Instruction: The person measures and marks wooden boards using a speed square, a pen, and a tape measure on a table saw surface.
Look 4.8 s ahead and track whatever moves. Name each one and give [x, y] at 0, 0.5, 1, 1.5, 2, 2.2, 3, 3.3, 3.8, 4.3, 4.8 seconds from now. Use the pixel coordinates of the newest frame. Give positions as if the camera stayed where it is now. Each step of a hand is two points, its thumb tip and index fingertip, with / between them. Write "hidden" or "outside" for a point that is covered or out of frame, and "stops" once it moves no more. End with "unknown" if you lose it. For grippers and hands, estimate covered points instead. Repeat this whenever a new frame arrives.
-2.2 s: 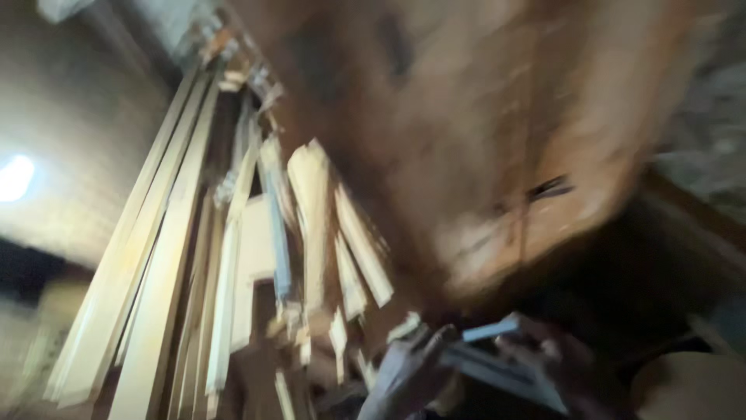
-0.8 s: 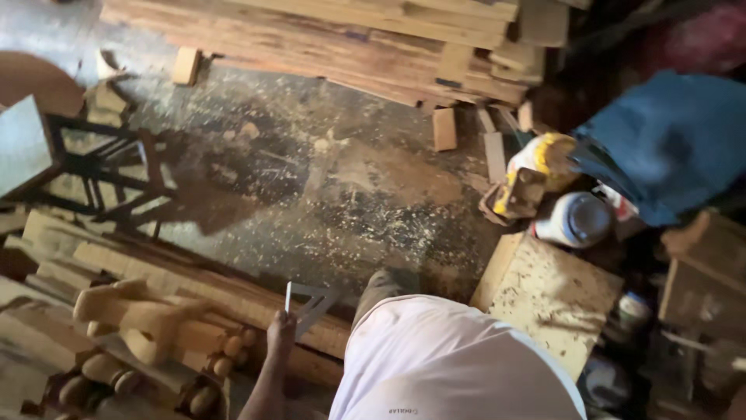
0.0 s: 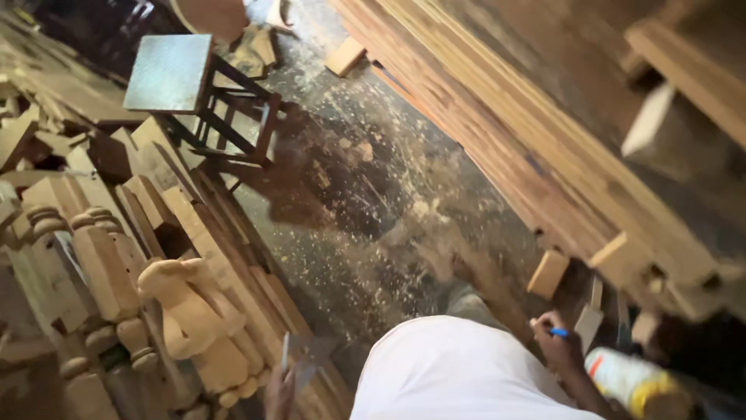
metal speed square: [301, 356] [302, 258] [225, 140] [220, 86] [162, 5] outside outside outside outside outside outside
blue-capped ballpoint pen: [552, 330] [501, 120] [427, 87] outside outside outside outside outside outside outside outside
left hand: [298, 355]/[294, 357] [297, 249]/[291, 254] [218, 144]/[215, 150] [212, 89]/[210, 96] [153, 11]/[154, 17] outside outside outside outside outside outside
right hand: [534, 319]/[540, 320] [482, 121]/[483, 128] [409, 85]/[411, 94] outside outside outside outside outside outside outside outside

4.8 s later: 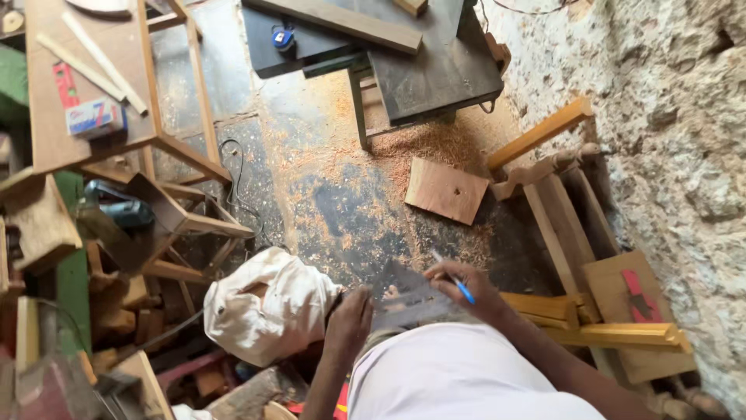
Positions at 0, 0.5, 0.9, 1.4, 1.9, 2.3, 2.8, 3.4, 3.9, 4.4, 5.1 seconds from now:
metal speed square: [406, 299] [375, 107] [380, 31] [397, 36] [396, 35] [398, 34] [400, 34] [399, 34] [390, 35] stops
blue-capped ballpoint pen: [455, 279] [424, 125] [428, 55] [421, 55] [420, 52] [419, 52] [421, 52] [420, 49] [420, 42] [426, 40] [417, 27]
left hand: [368, 295]/[365, 289] [355, 95]/[354, 99] [365, 10]/[368, 8] [393, 35]/[396, 31] [391, 33]/[384, 32] [392, 33]/[381, 32] [391, 33]/[382, 31] [391, 33]/[383, 32] [386, 26]/[377, 25] stops
right hand: [434, 282]/[429, 275] [403, 124]/[402, 116] [415, 48]/[420, 44] [412, 45]/[421, 41] [412, 45]/[415, 42] [410, 46]/[415, 42] [413, 47]/[417, 41] [412, 42]/[418, 39] [411, 37]/[417, 31] [422, 28]/[427, 30] [413, 18]/[417, 19]

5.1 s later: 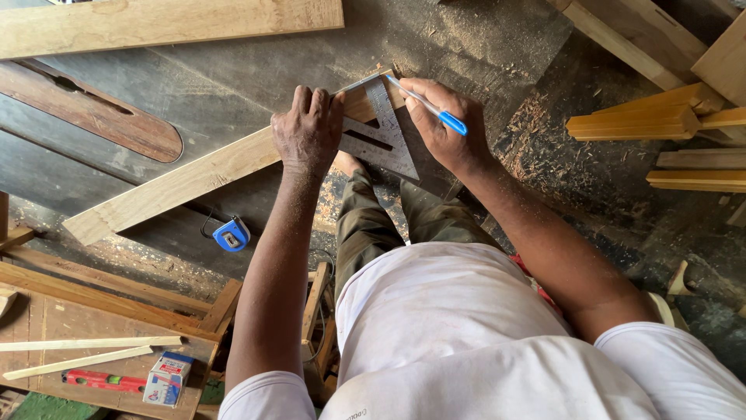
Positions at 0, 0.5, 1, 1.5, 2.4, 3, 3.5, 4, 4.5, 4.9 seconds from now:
metal speed square: [377, 128] [376, 127] [377, 126] [375, 127] [469, 135] [470, 73] [477, 84] stops
blue-capped ballpoint pen: [427, 105] [420, 108] [422, 106] [431, 120] [517, 139] [511, 67] [382, 204] [413, 141] [400, 78] [397, 79]
blue tape measure: [231, 234] [231, 234] [231, 234] [231, 234] [231, 234] [235, 232] [327, 233] [266, 209] [183, 190] [182, 184]
left hand: [340, 95]/[322, 104] [341, 94]/[323, 105] [341, 93]/[322, 104] [341, 94]/[324, 105] [430, 148]/[412, 118] [256, 222]/[220, 218] [345, 233]/[318, 197] [282, 209]/[274, 201] [192, 180]/[191, 178] [192, 179]/[193, 177]
right hand: [409, 97]/[406, 83] [405, 101]/[401, 94] [402, 98]/[397, 90] [408, 106]/[403, 102] [490, 141]/[490, 118] [489, 79]/[492, 50] [355, 214]/[345, 207] [383, 151]/[381, 149] [380, 84]/[378, 78] [378, 82]/[377, 79]

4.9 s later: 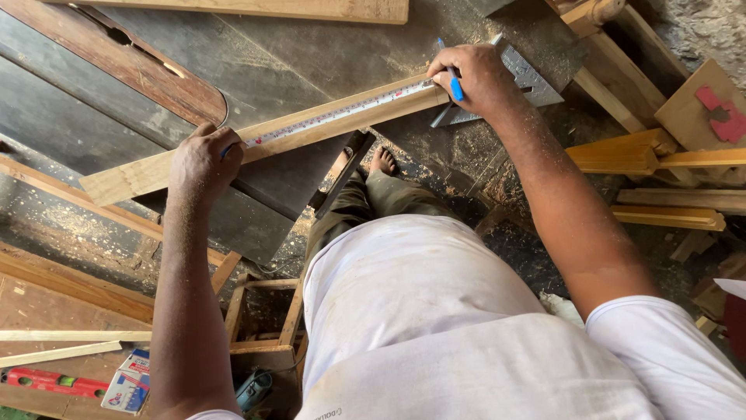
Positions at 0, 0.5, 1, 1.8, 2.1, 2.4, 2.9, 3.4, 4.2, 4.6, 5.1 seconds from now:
blue-capped ballpoint pen: [451, 73] [447, 72] [455, 69] [459, 69] [450, 71] [467, 59] [236, 151] [222, 164] [213, 165] stops
blue tape measure: [227, 149] [222, 148] [142, 181] [147, 175] [145, 174] [148, 172] [140, 171] [136, 163] stops
left hand: [235, 147]/[235, 146] [237, 144]/[233, 141] [160, 170]/[153, 172] [159, 161]/[158, 171] [153, 157]/[162, 177] [154, 163]/[162, 170] [159, 176]/[160, 173] [159, 188]/[152, 179] stops
right hand: [433, 75]/[433, 72] [432, 69]/[431, 71] [441, 68]/[438, 74] [448, 73]/[447, 75] [436, 74]/[436, 73] [454, 56]/[442, 47] [218, 158]/[214, 158] [200, 164]/[194, 155] [194, 167]/[185, 155] stops

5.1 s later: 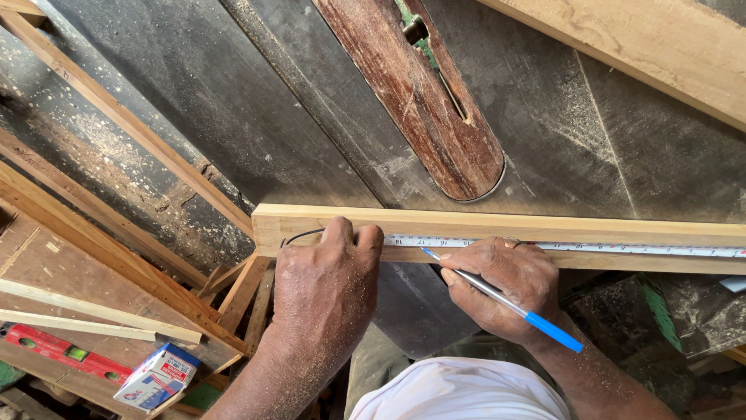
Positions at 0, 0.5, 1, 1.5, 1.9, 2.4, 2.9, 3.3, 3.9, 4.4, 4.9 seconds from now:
metal speed square: [734, 283] [734, 283] [734, 283] [734, 283] [734, 283] [734, 283] [734, 283] outside outside outside [499, 171]
blue-capped ballpoint pen: [502, 299] [504, 299] [504, 299] [505, 299] [505, 298] [607, 345] outside outside outside outside [604, 180]
blue tape measure: [372, 239] [371, 239] [372, 238] [372, 240] [372, 240] [377, 275] [417, 321] [423, 313] [425, 326] stops
narrow wooden board: [534, 238] [534, 238] [534, 238] [534, 238] [534, 238] [534, 238] [534, 238] [534, 238] [534, 238] [493, 179] [490, 149]
left hand: [361, 267]/[357, 248] [360, 266]/[357, 247] [360, 268]/[356, 248] [360, 266]/[357, 249] [360, 265]/[356, 248] [383, 276]/[366, 266] [452, 324]/[445, 316] [449, 312]/[441, 290] [575, 341]/[549, 311] [499, 252]/[488, 228] [441, 245]/[438, 233]
right hand: [447, 273]/[451, 259] [450, 271]/[454, 257] [450, 271]/[452, 258] [449, 271]/[452, 259] [450, 269]/[453, 260] [544, 304]/[549, 288] outside outside outside outside [551, 190]/[555, 131]

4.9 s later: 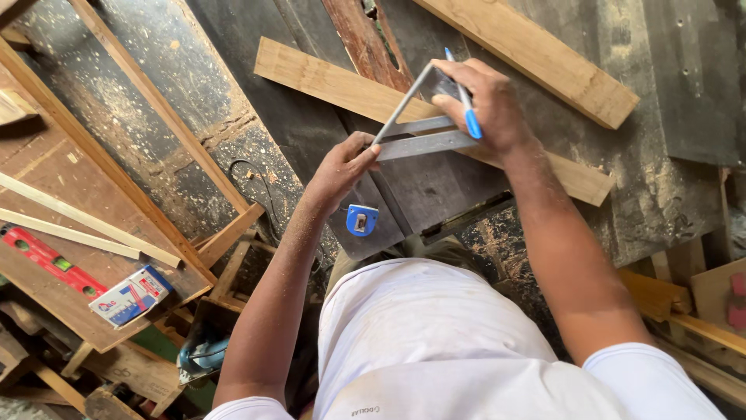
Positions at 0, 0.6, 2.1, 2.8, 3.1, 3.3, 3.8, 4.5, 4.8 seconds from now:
metal speed square: [425, 119] [416, 126] [341, 128] [285, 90] [337, 102] [341, 119] stops
blue-capped ballpoint pen: [463, 96] [445, 94] [425, 178] [457, 143] [458, 139] [459, 140] [459, 139] [458, 138] [472, 129]
narrow wooden board: [427, 118] [427, 118] [427, 118] [453, 141] [459, 144] [466, 146] [463, 143] [466, 134] [471, 121]
left hand: [376, 150]/[378, 151] [375, 147]/[375, 150] [363, 158]/[343, 121] [247, 48]/[268, 32] [326, 44]/[345, 37] [336, 69]/[346, 48] [335, 61]/[322, 52] [332, 61]/[334, 43] [332, 60]/[334, 42]
right hand: [436, 101]/[436, 62] [416, 100]/[416, 62] [375, 175]/[386, 147] [426, 145]/[451, 111] [425, 140]/[447, 112] [426, 141]/[449, 113] [423, 141]/[448, 114] [422, 139]/[447, 112] [447, 122]/[465, 97]

